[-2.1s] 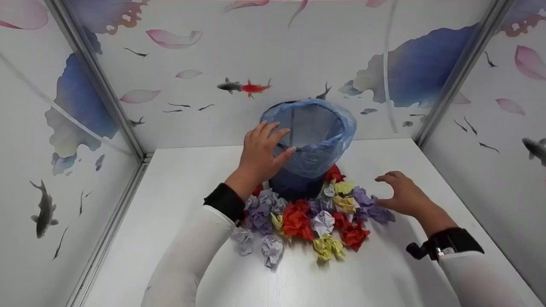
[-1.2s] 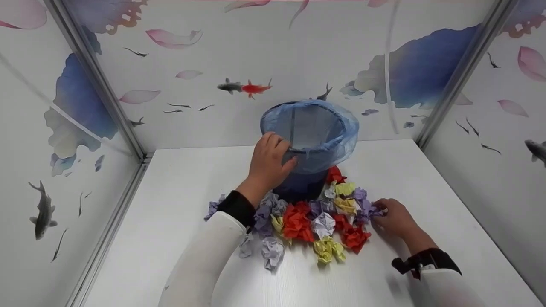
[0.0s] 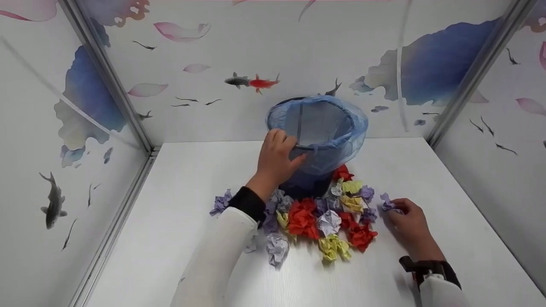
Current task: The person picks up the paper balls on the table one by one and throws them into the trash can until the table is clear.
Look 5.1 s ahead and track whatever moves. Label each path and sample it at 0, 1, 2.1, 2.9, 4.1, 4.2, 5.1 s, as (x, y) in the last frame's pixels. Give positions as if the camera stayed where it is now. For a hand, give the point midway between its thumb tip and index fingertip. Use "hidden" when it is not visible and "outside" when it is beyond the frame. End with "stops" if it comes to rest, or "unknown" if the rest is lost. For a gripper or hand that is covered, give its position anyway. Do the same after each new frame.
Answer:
purple paper ball: (388, 204) (391, 203) (391, 129) (325, 115) hidden hidden hidden
right hand: (390, 207) (392, 205) (390, 134) (331, 120) (344, 132) (352, 138) (357, 201)

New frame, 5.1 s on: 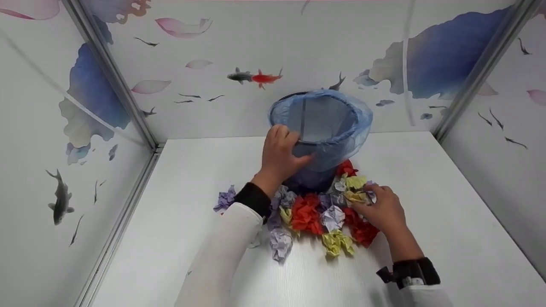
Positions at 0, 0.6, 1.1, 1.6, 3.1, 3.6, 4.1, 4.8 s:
yellow paper ball: (356, 197) (355, 199) (353, 199) (355, 197) (354, 118) (333, 111) (326, 117) hidden
right hand: (361, 197) (358, 199) (356, 200) (357, 197) (359, 119) (339, 112) (331, 119) (355, 117)

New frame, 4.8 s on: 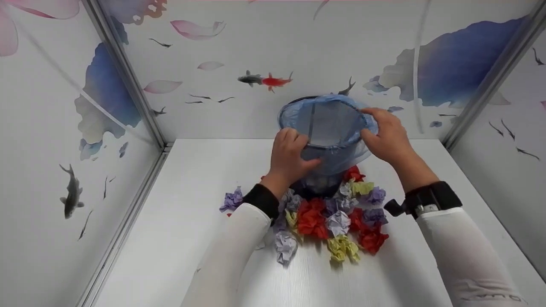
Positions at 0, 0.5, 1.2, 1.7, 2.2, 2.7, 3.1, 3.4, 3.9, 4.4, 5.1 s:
purple paper ball: (373, 196) (373, 196) (371, 197) (372, 202) (376, 204) (383, 203) (386, 204) (390, 197) (396, 157) (372, 111) (331, 118)
right hand: (365, 122) (382, 163) (370, 195) (375, 202) (381, 204) (388, 203) (390, 205) (394, 197) (402, 158) (377, 115) (342, 122)

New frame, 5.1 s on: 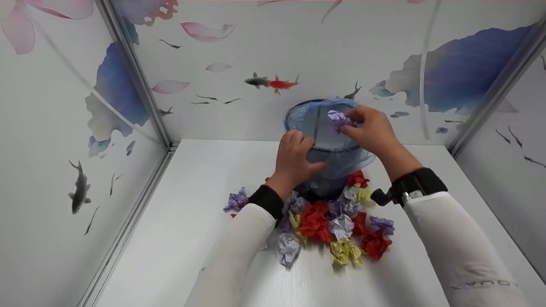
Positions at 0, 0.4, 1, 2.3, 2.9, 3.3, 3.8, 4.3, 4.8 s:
purple paper ball: (381, 225) (381, 225) (381, 225) (386, 224) (389, 223) (389, 224) (391, 227) (396, 226) (398, 220)
right hand: (347, 125) (348, 126) (386, 159) (390, 224) (393, 222) (394, 224) (396, 226) (400, 224) (403, 217)

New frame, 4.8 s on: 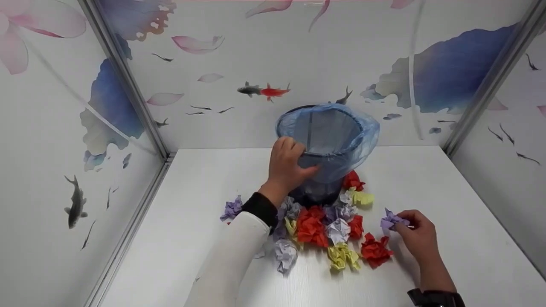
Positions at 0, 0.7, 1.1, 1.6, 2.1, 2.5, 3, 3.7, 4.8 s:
purple paper ball: (393, 222) (395, 189) (382, 166) (352, 136) (327, 117) (324, 122) (322, 127) hidden hidden
right hand: (399, 218) (403, 188) (388, 164) (360, 135) (333, 118) (330, 123) (328, 128) (369, 124) (354, 179)

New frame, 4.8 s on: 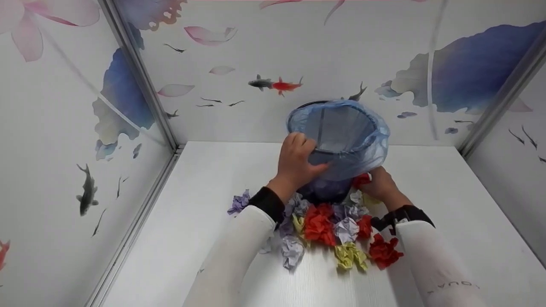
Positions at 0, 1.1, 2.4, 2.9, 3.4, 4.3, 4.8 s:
red paper ball: (362, 180) (365, 181) (409, 157) (396, 120) (355, 110) hidden hidden
right hand: (364, 178) (368, 184) (413, 168) (404, 132) (365, 122) (352, 128) (378, 129)

